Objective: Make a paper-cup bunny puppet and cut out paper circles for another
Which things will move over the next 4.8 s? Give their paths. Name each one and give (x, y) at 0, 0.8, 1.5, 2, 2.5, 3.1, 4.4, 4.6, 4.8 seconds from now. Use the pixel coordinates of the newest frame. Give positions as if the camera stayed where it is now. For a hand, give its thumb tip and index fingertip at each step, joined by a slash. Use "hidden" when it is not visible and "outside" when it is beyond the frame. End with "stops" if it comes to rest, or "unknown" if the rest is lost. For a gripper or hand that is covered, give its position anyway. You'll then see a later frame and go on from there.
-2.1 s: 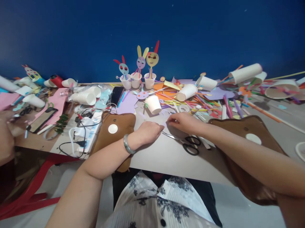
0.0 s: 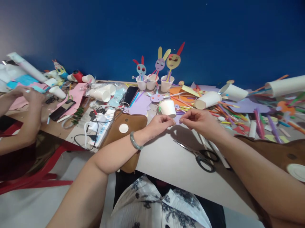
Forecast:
left hand: (177, 121)/(172, 125) (174, 117)/(169, 121) (168, 112)/(165, 115) (164, 112)/(162, 112) (157, 108)/(153, 103) (175, 121)/(173, 120) (152, 101)/(150, 100) (156, 105)/(154, 103) (160, 109)/(158, 107)
right hand: (176, 119)/(182, 121) (181, 113)/(181, 115) (183, 118)/(182, 118) (177, 121)/(177, 122) (180, 120)/(181, 122) (173, 121)/(179, 123) (163, 105)/(166, 105) (170, 107)/(175, 108) (174, 108)/(182, 110)

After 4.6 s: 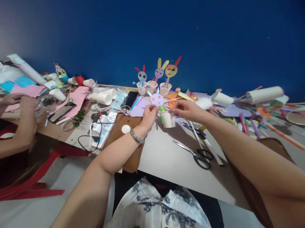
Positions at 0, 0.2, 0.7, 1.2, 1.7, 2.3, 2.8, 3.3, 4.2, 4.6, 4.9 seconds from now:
paper-cup bunny puppet with purple face and light blue ears: (165, 114) (169, 113) (177, 115) (177, 116) (174, 115) (177, 113) (176, 114) (178, 117) (180, 126) stops
small purple paper circle with writing: hidden (180, 110) (187, 112) (189, 115) (186, 116) (185, 116) (185, 116) (182, 115) (176, 121) stops
left hand: (157, 108)/(155, 106) (161, 112)/(159, 110) (173, 118)/(173, 112) (171, 114)/(171, 111) (173, 114)/(166, 111) (171, 111)/(168, 111) (172, 109)/(165, 115) (176, 112)/(169, 119) (178, 121)/(178, 123) stops
right hand: (169, 111)/(174, 111) (174, 111)/(181, 113) (188, 110)/(190, 113) (191, 112)/(193, 116) (189, 114)/(191, 118) (188, 114)/(191, 119) (187, 114)/(191, 118) (185, 115)/(187, 116) (177, 118)/(181, 122) (176, 118)/(183, 122) (176, 120)/(184, 120)

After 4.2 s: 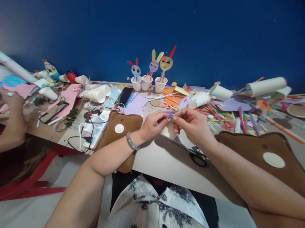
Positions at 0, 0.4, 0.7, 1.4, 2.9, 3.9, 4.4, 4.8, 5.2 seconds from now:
paper-cup bunny puppet with purple face and light blue ears: (173, 124) (173, 126) (172, 126) (171, 126) (171, 133) stops
left hand: (171, 118)/(172, 120) (171, 119)/(170, 121) (171, 120)/(171, 121) (170, 119)/(171, 120) (172, 123)/(174, 125) stops

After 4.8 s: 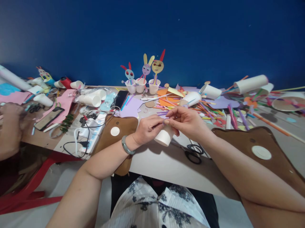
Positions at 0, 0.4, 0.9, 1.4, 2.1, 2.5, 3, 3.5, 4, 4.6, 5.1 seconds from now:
paper-cup bunny puppet with purple face and light blue ears: (164, 135) (165, 135) (163, 130) (164, 121) (169, 116) (169, 114) (170, 112) stops
small purple paper circle with writing: (166, 121) (166, 121) (163, 117) (157, 111) (159, 113) (158, 113) hidden hidden hidden (160, 114) (159, 113)
left hand: (166, 124)/(169, 124) (166, 124)/(168, 124) (163, 119)/(165, 121) (159, 113)/(159, 113) (159, 114)/(161, 111) (162, 116)/(160, 109) (161, 115)/(159, 113) (160, 114)/(158, 118) (162, 115)/(159, 116) (163, 116)/(160, 112) (161, 114)/(158, 116)
right hand: (161, 120)/(168, 118) (162, 120)/(169, 117) (160, 117)/(169, 115) (168, 110)/(174, 110) (170, 108)/(179, 116) (170, 109)/(179, 117) (171, 111)/(180, 119) (172, 113)/(180, 120) (174, 112)/(181, 118) (176, 111)/(182, 117) (174, 113)/(180, 119)

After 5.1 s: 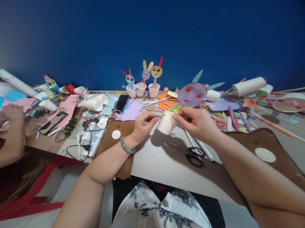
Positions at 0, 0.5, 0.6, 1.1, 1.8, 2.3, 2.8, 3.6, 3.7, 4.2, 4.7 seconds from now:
paper-cup bunny puppet with purple face and light blue ears: (171, 117) (174, 114) (174, 114) (165, 110) (162, 106) (161, 106) (160, 106) (160, 106) (160, 106) (166, 112) (166, 110)
small purple paper circle with writing: (159, 116) (159, 116) (158, 116) (152, 118) (150, 117) (150, 117) (149, 117) (149, 117) (149, 117) (153, 121) (153, 122)
left hand: (161, 117)/(158, 119) (165, 121)/(160, 113) (167, 125)/(161, 111) (167, 125)/(162, 112) (165, 124)/(160, 109) (165, 124)/(160, 109) (164, 122)/(159, 107) (164, 122)/(158, 109) (165, 122)/(157, 109) (166, 128)/(160, 112) (167, 127)/(159, 109)
right hand: (173, 116)/(179, 122) (175, 115)/(182, 120) (176, 114)/(182, 120) (176, 110)/(179, 112) (172, 110)/(177, 116) (171, 110)/(176, 117) (172, 110)/(171, 114) (172, 109)/(169, 107) (173, 107)/(169, 106) (170, 113)/(169, 107) (165, 122)/(168, 103)

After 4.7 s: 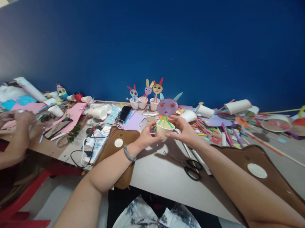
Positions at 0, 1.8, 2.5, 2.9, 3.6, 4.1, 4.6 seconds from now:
paper-cup bunny puppet with purple face and light blue ears: (165, 123) (150, 114) (168, 109) (181, 99) (167, 103) stops
small purple paper circle with writing: (153, 133) hidden (150, 128) (151, 129) (152, 127) stops
left hand: (166, 139)/(159, 121) (153, 126)/(144, 115) (162, 130)/(148, 115) (160, 130)/(150, 116) (160, 131)/(153, 118) stops
right hand: (164, 134)/(167, 117) (164, 124)/(160, 119) (171, 117)/(176, 118) (184, 105)/(186, 106) (170, 107)/(171, 108) (168, 107)/(171, 109) (173, 101)/(176, 100)

